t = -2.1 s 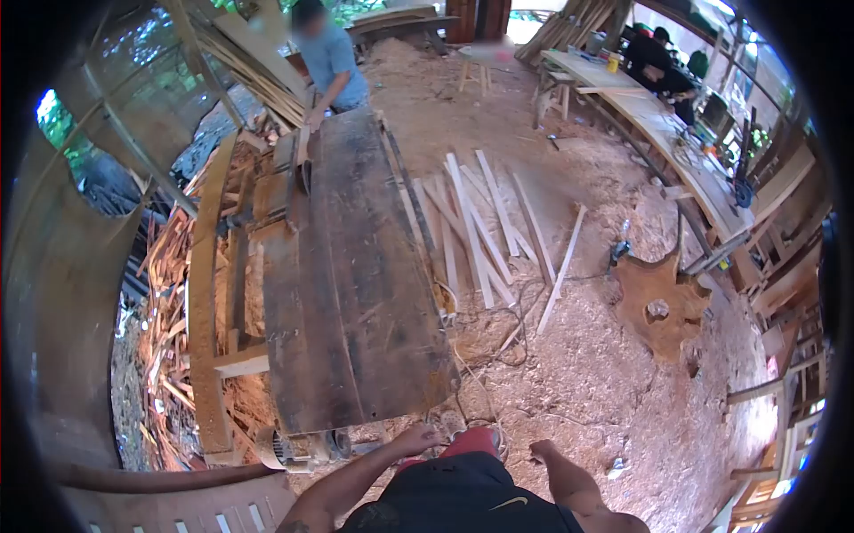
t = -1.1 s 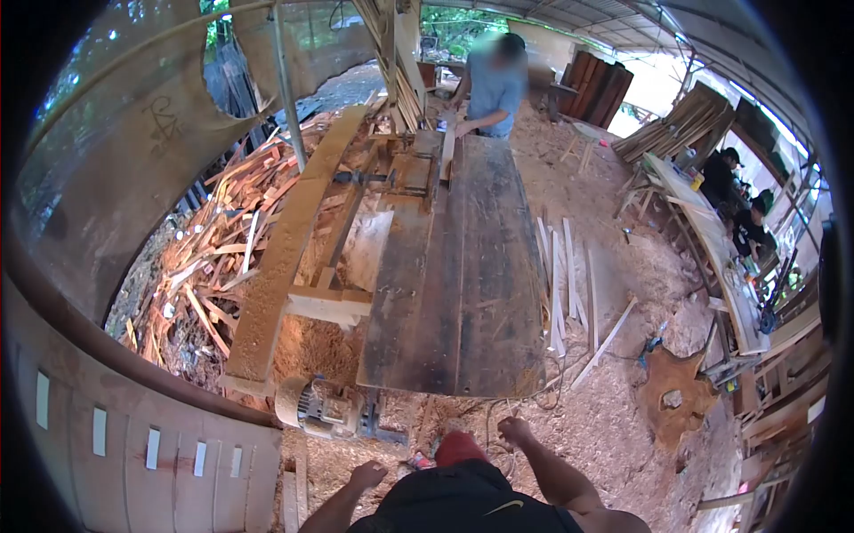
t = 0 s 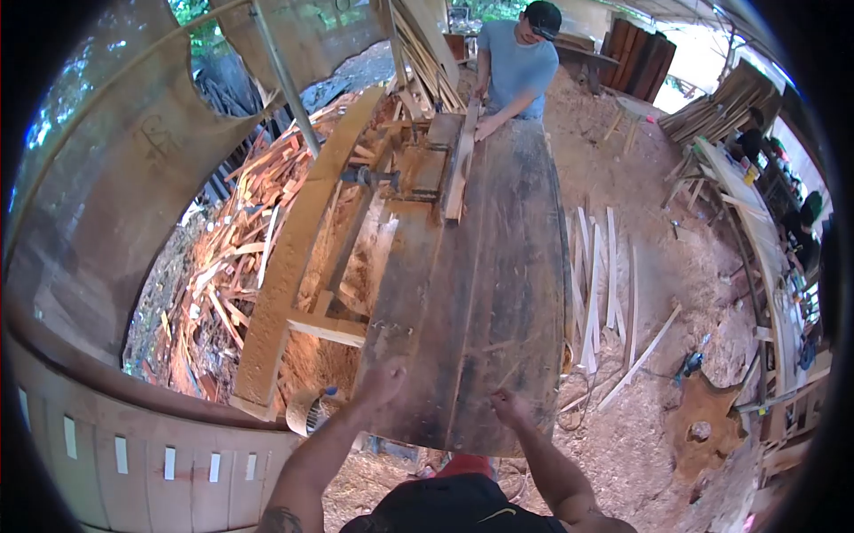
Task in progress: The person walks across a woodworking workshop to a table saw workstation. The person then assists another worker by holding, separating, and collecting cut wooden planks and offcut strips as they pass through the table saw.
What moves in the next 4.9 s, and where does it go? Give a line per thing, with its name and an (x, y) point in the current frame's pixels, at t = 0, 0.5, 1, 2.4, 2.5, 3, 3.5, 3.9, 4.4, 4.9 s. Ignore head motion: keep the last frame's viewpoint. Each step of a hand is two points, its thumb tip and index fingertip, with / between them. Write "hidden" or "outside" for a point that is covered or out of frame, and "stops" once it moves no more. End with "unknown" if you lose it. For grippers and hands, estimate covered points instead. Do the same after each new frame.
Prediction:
pale wooden plank: (460, 160) (460, 160) (456, 193) (452, 214) (452, 220) (449, 228) (447, 237) (445, 247) (442, 259) (434, 298)
thin wooden offcut strip: hidden hidden hidden hidden hidden (458, 223) (460, 229) (458, 240) (456, 255) (453, 286)
left hand: (403, 372)/(401, 364) (435, 301)/(432, 288) (447, 270)/(439, 251) (442, 314)/(439, 291) (441, 320)/(438, 297) (437, 341)/(434, 320) (434, 356)/(431, 333) (429, 375)/(426, 351) (426, 389)/(424, 366) (413, 447)/(410, 424)
right hand: (494, 398)/(496, 397) (489, 400)/(490, 397) (483, 408)/(482, 405) (472, 296)/(476, 287) (461, 281)/(470, 270) (449, 281)/(462, 268) (451, 292)/(463, 269) (448, 306)/(459, 282) (446, 324)/(458, 297) (438, 357)/(456, 331)

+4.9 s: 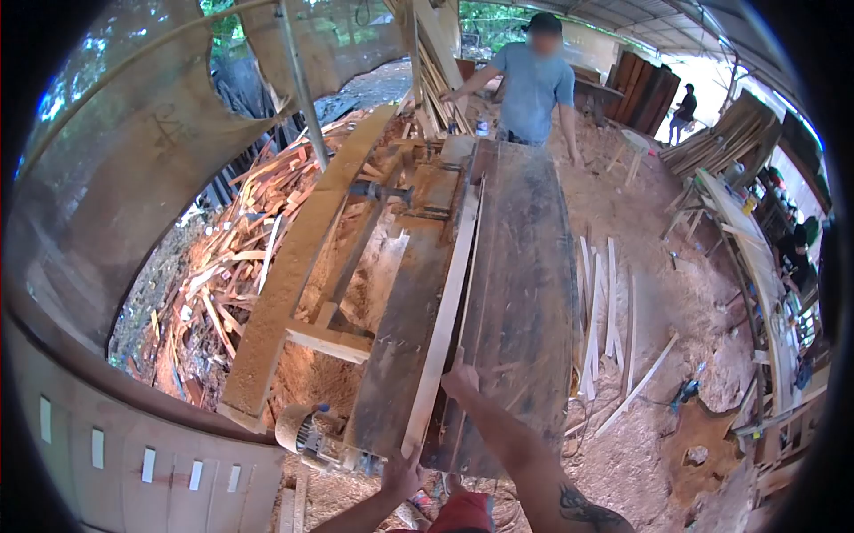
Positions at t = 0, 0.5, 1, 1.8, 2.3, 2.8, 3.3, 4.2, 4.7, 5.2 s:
pale wooden plank: (447, 314) (436, 373) (431, 383) (417, 398) (437, 400) (548, 377) (593, 348) (585, 329) stops
thin wooden offcut strip: (467, 304) (507, 367) (365, 347) hidden hidden hidden hidden hidden hidden hidden
left hand: (419, 468)/(416, 444) outside/(366, 528) outside/(337, 530) outside outside (515, 518)/(501, 500) (548, 493)/(537, 482) (385, 528)/(374, 526) (366, 530)/(357, 526) (377, 500)/(373, 493)
right hand: (448, 376)/(466, 350) (526, 481)/(525, 478) (466, 455)/(469, 447) (401, 505)/(407, 506) (393, 510)/(392, 514) (523, 468)/(519, 470) (608, 409)/(619, 410) (540, 510)/(543, 514) (510, 499)/(514, 494) (502, 451)/(506, 445)

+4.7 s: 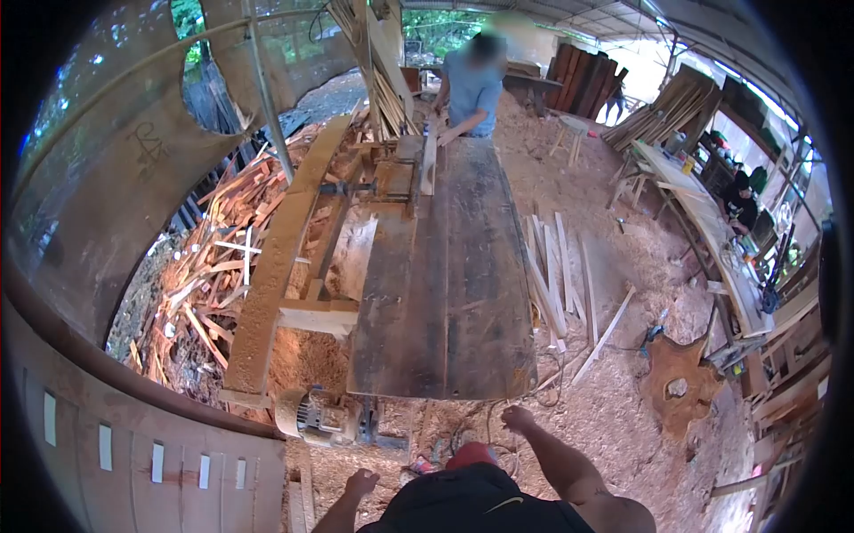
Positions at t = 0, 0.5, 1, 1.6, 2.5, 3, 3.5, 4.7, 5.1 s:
pale wooden plank: (428, 160) (428, 160) (428, 160) (425, 195) (424, 204) (423, 209) (422, 220) (420, 257) (412, 310)
thin wooden offcut strip: hidden hidden (447, 160) (447, 160) (442, 177) (444, 179) (446, 186) (509, 223) (504, 264)
left hand: (380, 475)/(370, 476) (386, 430)/(381, 426) (407, 316)/(402, 309) (428, 253)/(425, 237) (428, 271)/(433, 256) (427, 277)/(420, 262) (426, 298)/(417, 275) (419, 371)/(409, 343) (412, 461)/(393, 433)
right hand: (502, 418)/(506, 416) (484, 367)/(486, 364) (474, 326)/(476, 325) (472, 320)/(470, 318) (435, 255)/(444, 248) (435, 268)/(443, 256) (434, 289)/(445, 273) (491, 352)/(500, 338) (499, 383)/(506, 364)

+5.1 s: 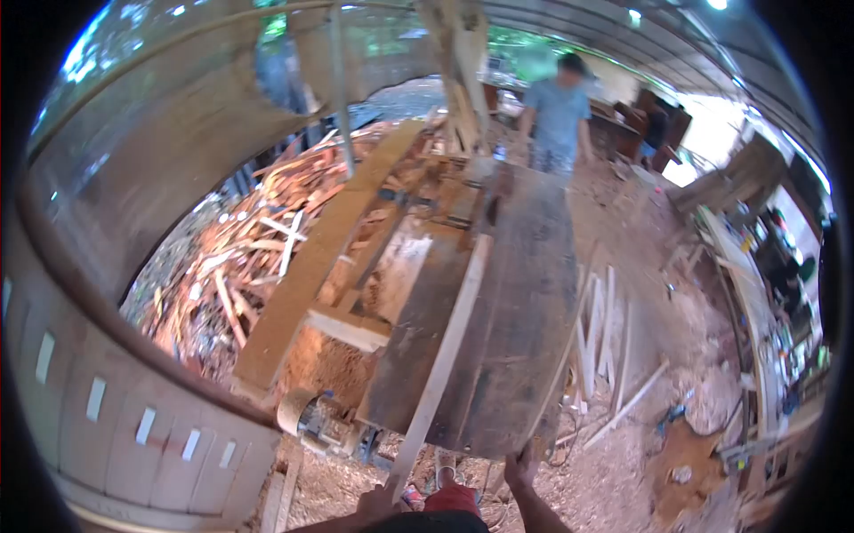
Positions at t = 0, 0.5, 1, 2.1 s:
pale wooden plank: (447, 353) (428, 377) (431, 376) (607, 376)
thin wooden offcut strip: (566, 357) (347, 264) hidden hidden
left hand: (403, 506)/(392, 474) (375, 524)/(355, 503) (373, 519)/(355, 503) (545, 473)/(535, 467)
right hand: (515, 452)/(528, 435) (381, 345)/(394, 314) (264, 484)/(251, 467) (553, 431)/(557, 426)

